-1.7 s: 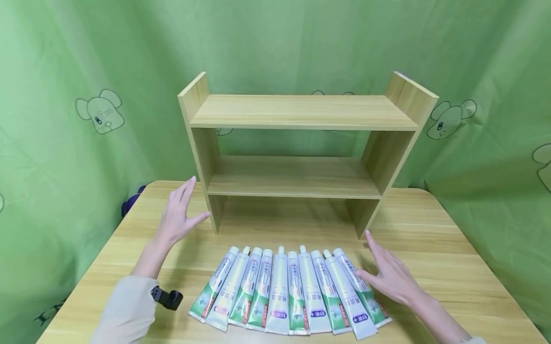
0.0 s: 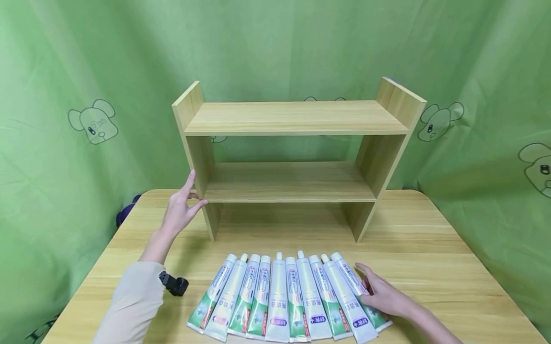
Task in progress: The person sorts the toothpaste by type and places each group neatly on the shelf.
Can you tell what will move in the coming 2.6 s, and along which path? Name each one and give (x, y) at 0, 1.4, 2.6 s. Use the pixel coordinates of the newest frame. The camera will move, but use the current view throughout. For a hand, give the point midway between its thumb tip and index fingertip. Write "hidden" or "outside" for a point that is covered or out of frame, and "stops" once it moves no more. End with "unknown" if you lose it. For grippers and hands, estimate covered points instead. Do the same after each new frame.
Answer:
green and white toothpaste tube: (359, 291) (373, 269) (384, 215)
right hand: (368, 279) (379, 258) (393, 201)

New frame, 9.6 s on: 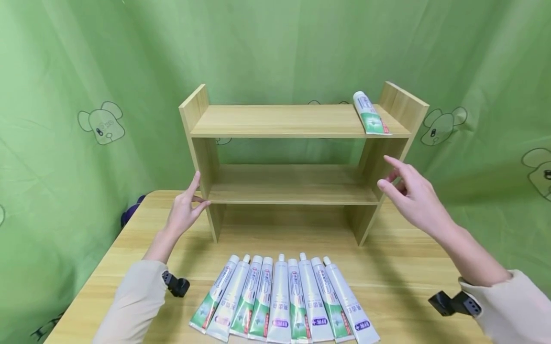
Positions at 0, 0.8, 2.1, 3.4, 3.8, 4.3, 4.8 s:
white toothpaste tube with purple label: (349, 301) (349, 301) (349, 301) (349, 299) (350, 299) (351, 294) (352, 286)
right hand: (393, 168) (370, 209) (359, 270) (359, 290) (358, 290) (359, 284) (361, 276)

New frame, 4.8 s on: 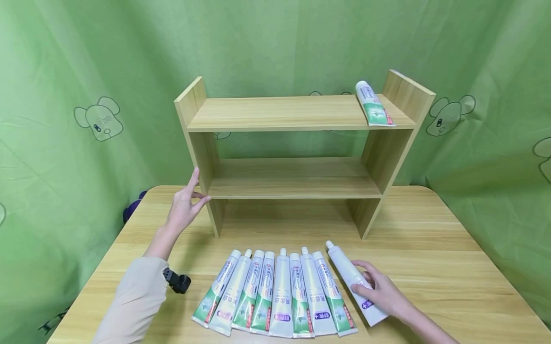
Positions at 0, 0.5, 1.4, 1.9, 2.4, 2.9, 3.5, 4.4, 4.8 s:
white toothpaste tube with purple label: (355, 282) (358, 267) (358, 241) (359, 225) (361, 213) (361, 206) (364, 194) (363, 186) (361, 181)
right hand: (364, 271) (368, 258) (371, 234) (371, 218) (375, 207) (379, 207) (386, 201) (385, 204) (384, 199)

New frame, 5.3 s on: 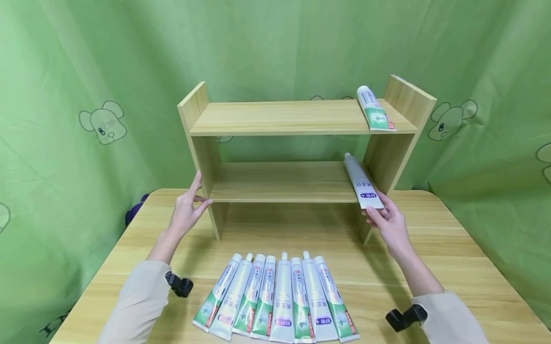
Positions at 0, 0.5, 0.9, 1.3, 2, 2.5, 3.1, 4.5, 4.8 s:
right hand: (384, 199) (382, 198) (383, 198) (388, 204) (387, 228) (370, 249) (352, 269) (344, 289) (344, 288)

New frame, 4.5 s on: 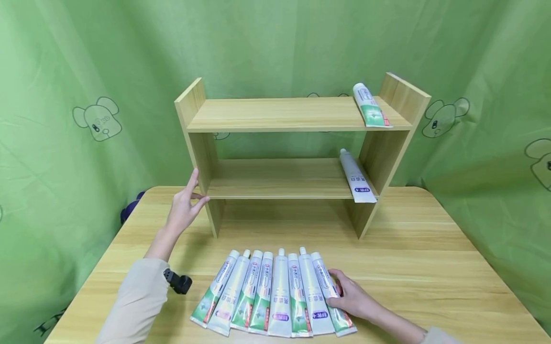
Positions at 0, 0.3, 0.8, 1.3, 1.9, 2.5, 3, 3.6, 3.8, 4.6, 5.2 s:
green and white toothpaste tube: (331, 293) (333, 294) (336, 286) (339, 273) (342, 261) (349, 252) (361, 240) (366, 203) (366, 190) (356, 158) (355, 134)
right hand: (340, 284) (340, 283) (344, 274) (348, 262) (351, 250) (359, 241) (373, 228) (382, 199) (380, 187) (375, 160) (374, 146)

